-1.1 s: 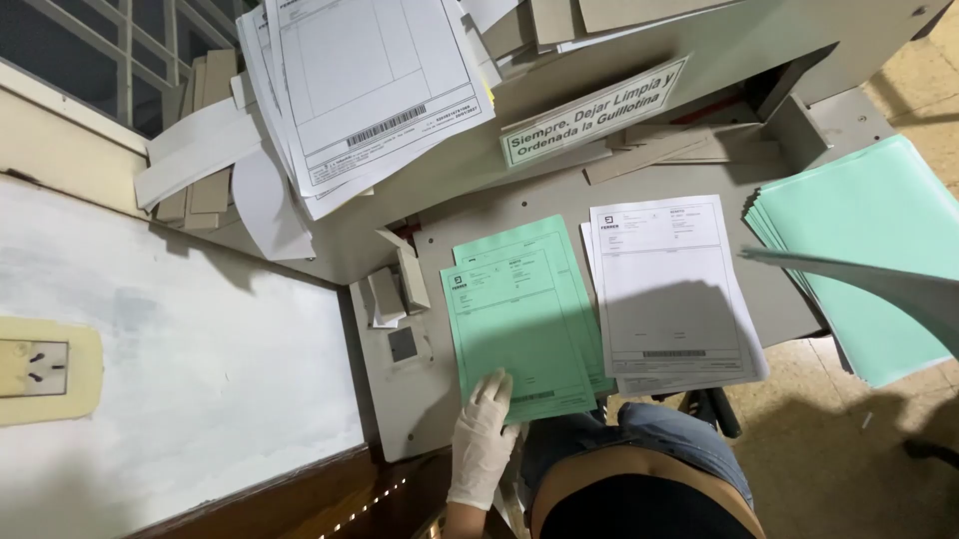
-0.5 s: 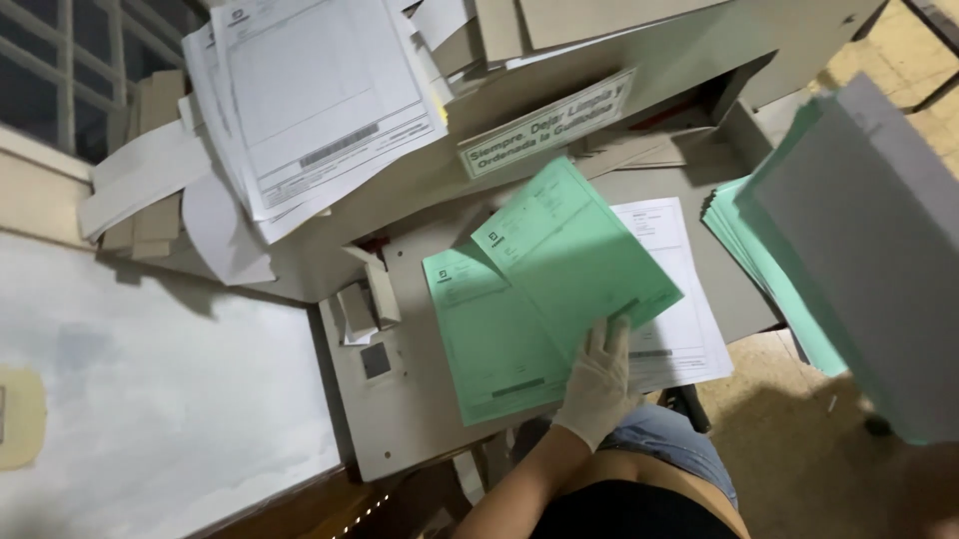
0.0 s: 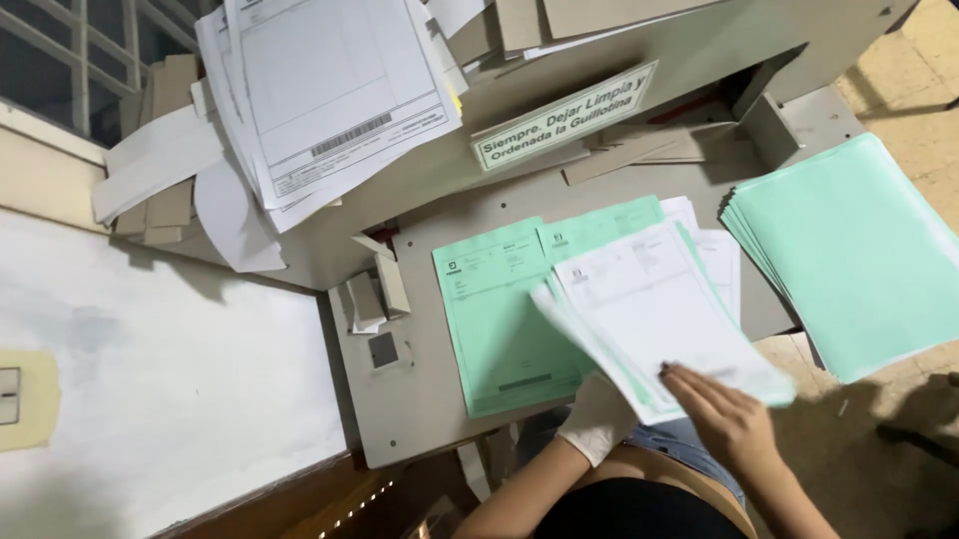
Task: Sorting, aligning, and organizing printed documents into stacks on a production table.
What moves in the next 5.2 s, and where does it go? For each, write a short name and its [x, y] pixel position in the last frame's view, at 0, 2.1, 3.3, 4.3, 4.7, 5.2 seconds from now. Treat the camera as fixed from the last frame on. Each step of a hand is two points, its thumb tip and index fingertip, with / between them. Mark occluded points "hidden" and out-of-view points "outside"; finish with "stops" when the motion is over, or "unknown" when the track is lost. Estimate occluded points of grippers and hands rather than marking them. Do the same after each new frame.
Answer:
collated bundle of white and green forms: [652, 317] [694, 321] [826, 251] [670, 321] [669, 323] [785, 275]
green printed form: hidden [504, 326] [544, 303] [537, 319] [548, 347] hidden
green printed form: hidden hidden [423, 437] [423, 437] [423, 437] [479, 363]
white printed form: hidden hidden [651, 316] [637, 235] [636, 231] hidden
left hand: [644, 380]/[650, 366] [615, 391]/[622, 394] [578, 375]/[609, 355] [625, 404]/[614, 416] [636, 433]/[603, 440] [477, 433]/[488, 415]
right hand: [683, 390]/[667, 382] [727, 394]/[716, 374] [868, 372]/[936, 402] [676, 420]/[655, 376] [696, 420]/[641, 387] [820, 351]/[877, 353]

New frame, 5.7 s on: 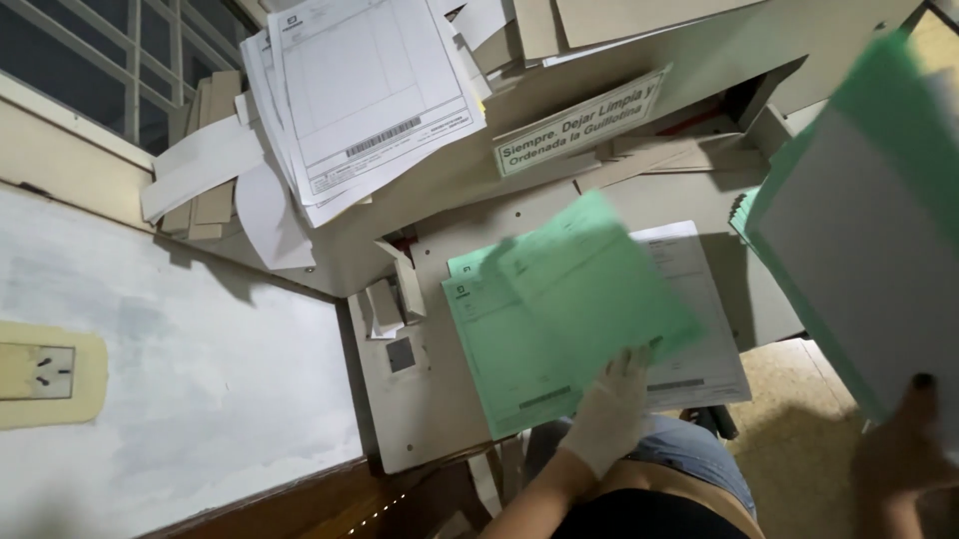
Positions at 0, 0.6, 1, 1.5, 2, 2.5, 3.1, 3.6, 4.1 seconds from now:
collated bundle of white and green forms: [866, 247] [687, 332] [686, 330] [779, 285] [838, 248] [822, 247] [700, 313] [693, 320] [690, 310]
green printed form: [602, 292] [583, 345] [553, 358] hidden hidden hidden hidden hidden hidden
green printed form: [509, 359] [509, 359] [509, 359] [521, 341] [649, 300] [651, 308] [620, 335] [595, 348] hidden
white printed form: [698, 322] [648, 245] hidden hidden hidden hidden hidden hidden hidden
left hand: [647, 415]/[648, 351] [644, 411]/[660, 403] [656, 419]/[667, 403] [515, 423]/[517, 408] [647, 427]/[646, 382] [635, 379]/[647, 362] [644, 392]/[652, 380] [661, 386]/[662, 367] [538, 412]/[543, 347]
right hand: [930, 380]/outside [727, 432]/[686, 389] [728, 425]/[674, 387] [824, 360]/[865, 347] [919, 383]/[931, 391] [908, 383]/[939, 384] [743, 388]/[720, 365] [703, 420]/[679, 378] [771, 370]/[754, 356]

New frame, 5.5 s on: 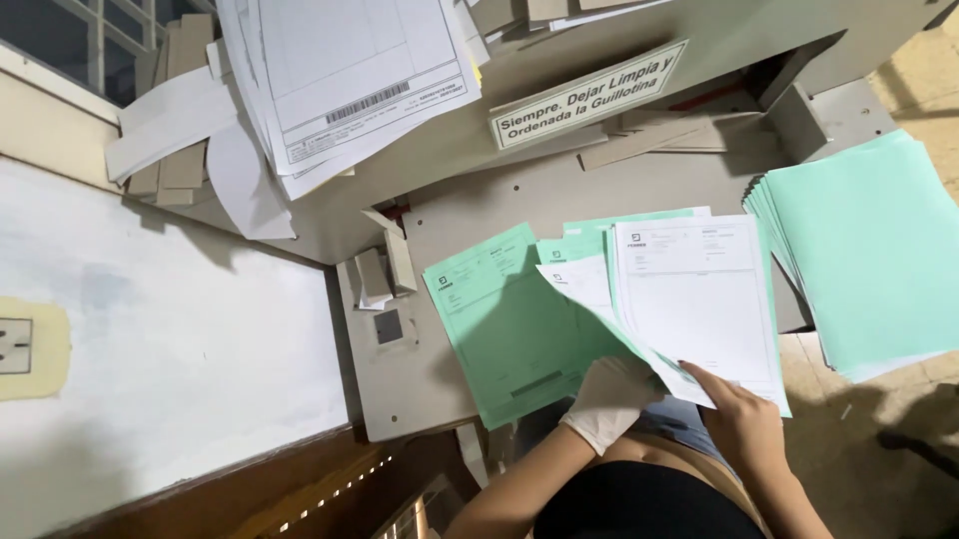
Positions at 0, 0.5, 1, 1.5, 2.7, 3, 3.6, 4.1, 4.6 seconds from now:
collated bundle of white and green forms: [689, 307] [688, 301] [806, 258] [846, 241] [664, 305] [651, 292] [577, 311] [575, 316] [563, 301]
green printed form: [592, 322] [581, 235] hidden hidden hidden hidden hidden hidden hidden
green printed form: [506, 326] [506, 326] [488, 328] [509, 301] [547, 360] hidden hidden hidden hidden
green printed form: hidden hidden [467, 325] [467, 325] [467, 325] [467, 325] [447, 332] [444, 327] [433, 318]
white printed form: hidden [647, 308] [647, 308] [647, 308] [627, 397] hidden hidden hidden hidden
left hand: [653, 376]/[652, 378] [646, 458]/[667, 394] [491, 399]/[490, 384] [541, 369]/[555, 355] [645, 397]/[658, 382] [576, 401]/[570, 418] [534, 403]/[503, 372] [469, 402]/[494, 389] [499, 386]/[486, 377]
right hand: [729, 408]/[687, 368] [720, 386]/[689, 350] [846, 338]/[912, 351] [916, 367]/[949, 367] [642, 436]/[634, 368] [685, 388]/[640, 341] [567, 434]/[546, 381] [640, 367]/[651, 396] [597, 376]/[606, 389]

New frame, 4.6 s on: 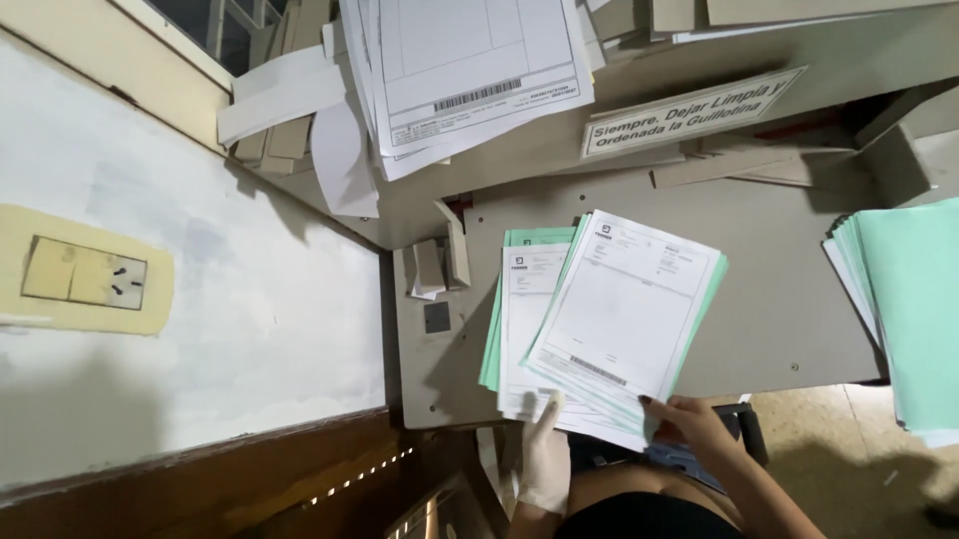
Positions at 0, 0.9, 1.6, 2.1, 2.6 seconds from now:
collated bundle of white and green forms: [622, 322] [688, 325] [681, 315] [673, 276] [655, 253]
left hand: [553, 399]/[534, 388] [569, 367]/[560, 313] [583, 331]/[574, 293] [568, 303]/[565, 288] [558, 287]/[548, 277]
right hand: [647, 403]/[656, 418] [773, 324]/[760, 308] [781, 327]/[772, 297] [763, 283]/[762, 264] [742, 269]/[752, 245]

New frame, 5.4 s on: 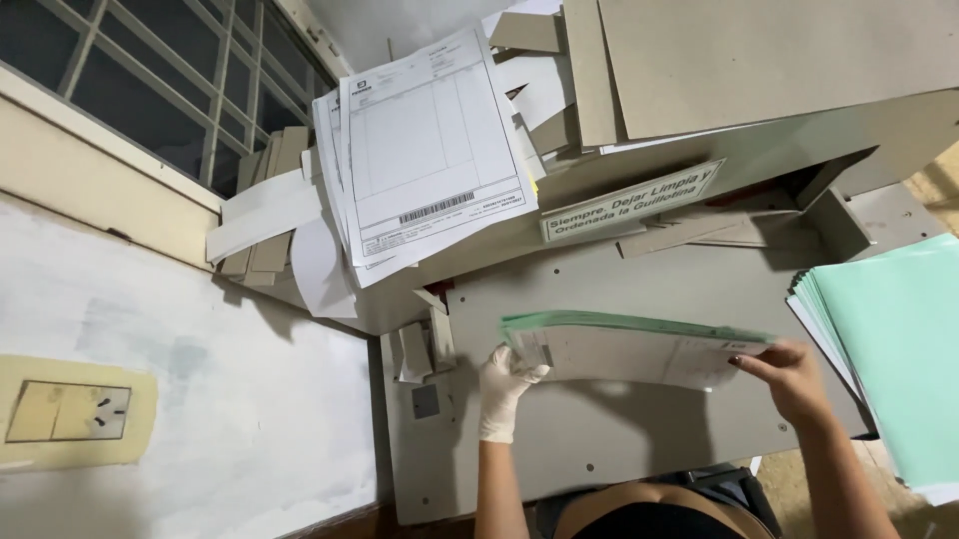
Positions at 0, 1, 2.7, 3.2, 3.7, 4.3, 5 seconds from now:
collated bundle of white and green forms: [637, 347] [641, 361] [618, 362] [699, 320] [710, 373] [593, 450] [602, 399]
thick green-backed stack of forms: [896, 356] [896, 356] hidden [646, 386] [634, 375] [585, 443] [596, 396]
left hand: [547, 365]/[530, 353] [568, 393]/[562, 375] [594, 412]/[571, 408] [626, 433]/[617, 420] [606, 457]/[605, 439] [525, 435]/[529, 413] [522, 426]/[529, 413]
right hand: [735, 362]/[731, 342] [711, 384]/[702, 356] unknown

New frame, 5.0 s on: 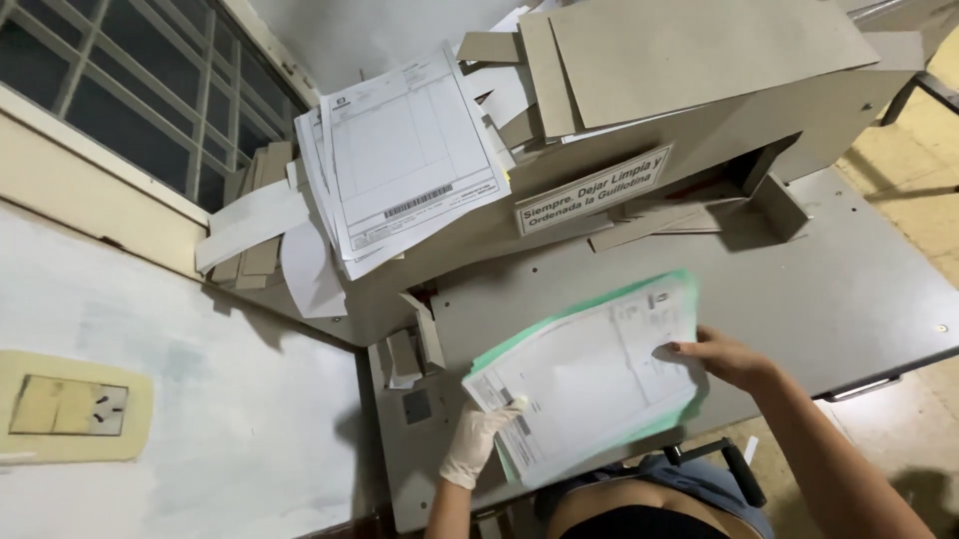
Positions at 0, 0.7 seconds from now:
collated bundle of white and green forms: [590, 383] [618, 377]
thick green-backed stack of forms: [584, 377] [618, 377]
left hand: [516, 417]/[522, 404] [537, 381]/[524, 349]
right hand: [670, 353]/[651, 333] [680, 381]/[667, 361]

